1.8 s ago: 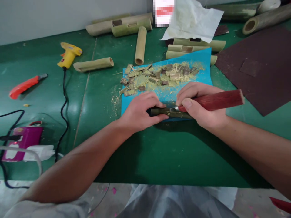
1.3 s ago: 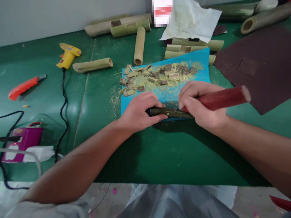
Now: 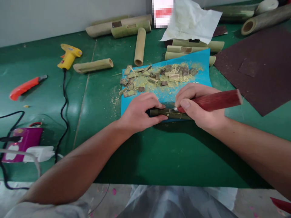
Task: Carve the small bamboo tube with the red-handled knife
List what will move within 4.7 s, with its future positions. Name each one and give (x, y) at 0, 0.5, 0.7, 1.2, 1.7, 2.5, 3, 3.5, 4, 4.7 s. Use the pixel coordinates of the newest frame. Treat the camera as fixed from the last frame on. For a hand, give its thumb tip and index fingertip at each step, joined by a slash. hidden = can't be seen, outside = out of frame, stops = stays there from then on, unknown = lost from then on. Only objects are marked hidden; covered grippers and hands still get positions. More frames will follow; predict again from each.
red-handled carving knife: (209, 102) (207, 104) (210, 106) (208, 105) (220, 102) (221, 102) (224, 101) (225, 103) (226, 102) (220, 100)
right hand: (177, 100)/(183, 113) (175, 103)/(182, 115) (176, 104)/(184, 118) (177, 103)/(183, 115) (188, 97)/(191, 111) (191, 97)/(190, 110) (193, 96)/(192, 109) (194, 97)/(193, 110) (194, 96)/(193, 111) (191, 94)/(191, 109)

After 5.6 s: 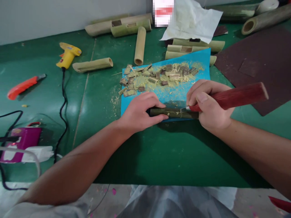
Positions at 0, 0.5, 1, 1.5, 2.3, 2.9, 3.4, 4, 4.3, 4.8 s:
red-handled carving knife: (226, 99) (219, 101) (217, 104) (227, 104) (220, 104) (217, 105) (223, 101) (222, 101) (216, 104) (214, 103)
right hand: (194, 93)/(193, 109) (189, 96)/(191, 110) (186, 99)/(189, 112) (195, 97)/(194, 112) (188, 101)/(190, 114) (188, 99)/(188, 111) (192, 97)/(192, 111) (190, 97)/(191, 111) (185, 99)/(187, 111) (184, 99)/(187, 112)

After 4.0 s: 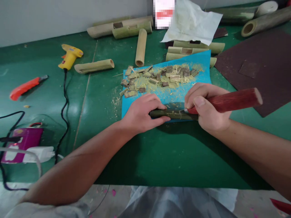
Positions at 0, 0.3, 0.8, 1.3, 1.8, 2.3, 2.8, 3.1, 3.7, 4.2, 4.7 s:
red-handled carving knife: (222, 103) (216, 106) (215, 105) (209, 106) (209, 109) (210, 108) (208, 107) (209, 110) (210, 108) (209, 109) (219, 110)
right hand: (191, 99)/(192, 112) (186, 100)/(188, 113) (185, 100)/(188, 113) (176, 105)/(184, 115) (176, 108)/(182, 118) (179, 105)/(186, 115) (176, 108)/(183, 115) (174, 110)/(181, 118) (179, 105)/(184, 116) (176, 109)/(181, 118) (185, 106)/(192, 117)

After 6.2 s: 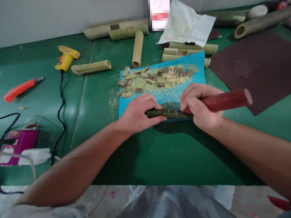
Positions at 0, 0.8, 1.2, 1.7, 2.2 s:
red-handled carving knife: (216, 103) (203, 110) (216, 103) (217, 101) (212, 106)
small dark green bamboo tube: (170, 114) (169, 113) (170, 114) (170, 113) (166, 109)
left hand: (166, 117)/(162, 111) (166, 118)/(161, 113) (166, 117)/(162, 111) (166, 117)/(162, 111) (165, 115)/(161, 102)
right hand: (184, 98)/(187, 112) (173, 110)/(178, 119) (185, 98)/(186, 111) (185, 98)/(189, 111) (185, 101)/(185, 105)

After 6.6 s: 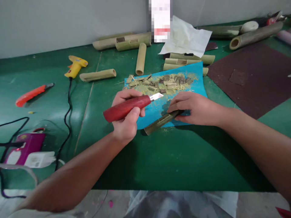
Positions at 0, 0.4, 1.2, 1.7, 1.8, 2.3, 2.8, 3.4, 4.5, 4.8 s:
red-handled carving knife: (134, 105) (142, 120) (143, 120) (143, 120) (143, 120) (140, 118) (139, 121) (139, 123) (129, 125) (126, 125)
left hand: (140, 108)/(140, 97) (159, 119)/(155, 116) (159, 118)/(156, 117) (160, 118)/(156, 117) (161, 118)/(156, 117) (160, 116)/(152, 116) (159, 118)/(158, 119) (161, 116)/(161, 121) unknown
right hand: (173, 116)/(167, 116) (173, 116)/(167, 115) (173, 116)/(167, 116) (173, 117)/(167, 116) (173, 116)/(167, 116) (171, 118)/(166, 118) (171, 118)/(167, 118) (169, 119)/(166, 118) stops

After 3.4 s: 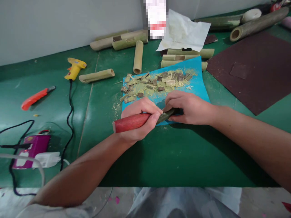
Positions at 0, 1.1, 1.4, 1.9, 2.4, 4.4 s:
red-handled carving knife: (137, 121) (128, 124) (124, 124) (136, 119) (137, 119) (125, 128)

